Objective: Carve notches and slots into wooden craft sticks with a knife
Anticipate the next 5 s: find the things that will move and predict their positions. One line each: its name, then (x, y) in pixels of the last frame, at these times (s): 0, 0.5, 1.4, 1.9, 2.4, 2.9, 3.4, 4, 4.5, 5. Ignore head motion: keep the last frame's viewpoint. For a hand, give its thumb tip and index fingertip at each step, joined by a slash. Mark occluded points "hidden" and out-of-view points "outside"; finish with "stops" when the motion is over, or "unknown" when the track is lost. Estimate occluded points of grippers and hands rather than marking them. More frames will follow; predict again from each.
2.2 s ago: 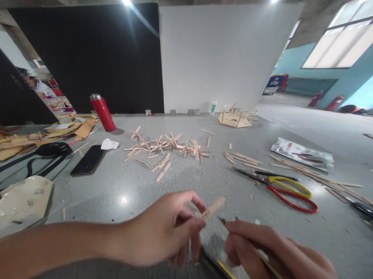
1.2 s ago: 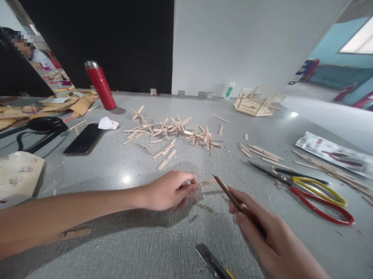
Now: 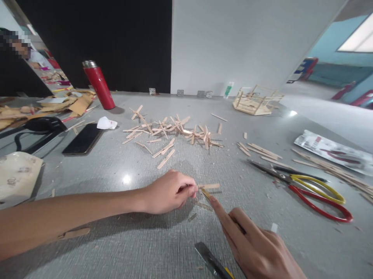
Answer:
notched wooden craft stick: (201, 187) (199, 187) (198, 187) (200, 187) (204, 176) (203, 179) (202, 179) (201, 181) (201, 186) (201, 186)
slim yellow craft knife: (230, 218) (227, 219) (227, 218) (231, 218) (234, 211) (229, 212) (227, 210) (227, 209) (244, 206) (232, 212)
right hand: (242, 233)/(216, 201) (238, 233)/(212, 199) (241, 231)/(209, 199) (245, 231)/(221, 199) (231, 206)/(215, 190) (229, 198)/(211, 188) (221, 198)/(207, 188) (221, 201)/(205, 188) (244, 209)/(224, 187) (252, 228)/(216, 197)

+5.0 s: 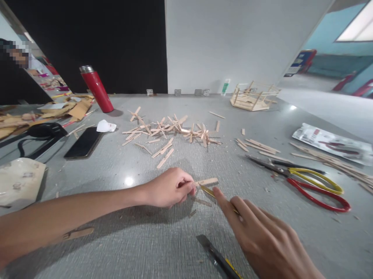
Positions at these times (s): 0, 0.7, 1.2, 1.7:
right hand: (250, 221)/(214, 193) (242, 212)/(215, 188) (247, 213)/(219, 190) (249, 220)/(217, 191)

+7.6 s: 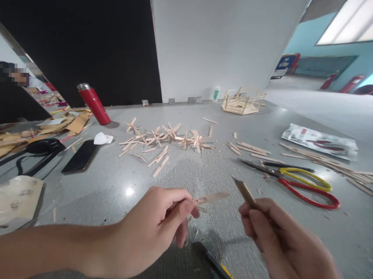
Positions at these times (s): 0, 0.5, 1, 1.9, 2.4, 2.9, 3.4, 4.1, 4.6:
notched wooden craft stick: (203, 200) (193, 197) (193, 199) stops
slim yellow craft knife: (255, 210) (224, 216) (221, 217) (222, 221) (221, 220) stops
left hand: (194, 200)/(193, 226) (189, 198)/(178, 212) (190, 201)/(177, 213) (191, 204)/(175, 217) (189, 203)/(178, 220) (192, 201)/(178, 219) (191, 200)/(177, 217) (190, 202)/(181, 218) (191, 202)/(184, 218)
right hand: (249, 217)/(242, 215) (243, 229)/(209, 200) (239, 228)/(209, 202) (241, 235)/(211, 203) (231, 223)/(207, 214) (241, 232)/(210, 201) (235, 227)/(205, 198) (213, 214)/(198, 214) (209, 212)/(223, 238)

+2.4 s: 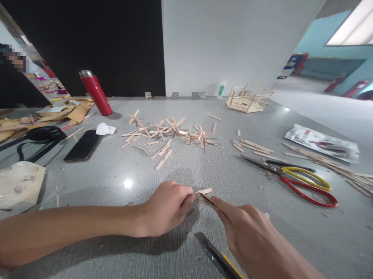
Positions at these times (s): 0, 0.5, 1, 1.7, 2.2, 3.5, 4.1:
right hand: (234, 216)/(210, 207) (245, 225)/(215, 195) (239, 221)/(210, 192) (216, 207)/(201, 206) (213, 205)/(226, 230) (205, 201)/(193, 208) (212, 201)/(203, 198)

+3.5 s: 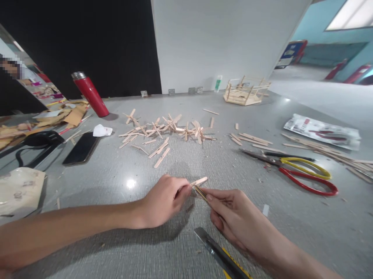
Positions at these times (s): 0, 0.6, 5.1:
notched wooden craft stick: (194, 184) (194, 183) (211, 201)
left hand: (193, 187)/(182, 203) (193, 187)/(180, 202) (209, 191)/(212, 215)
right hand: (203, 196)/(192, 204) (209, 195)/(201, 193) unknown

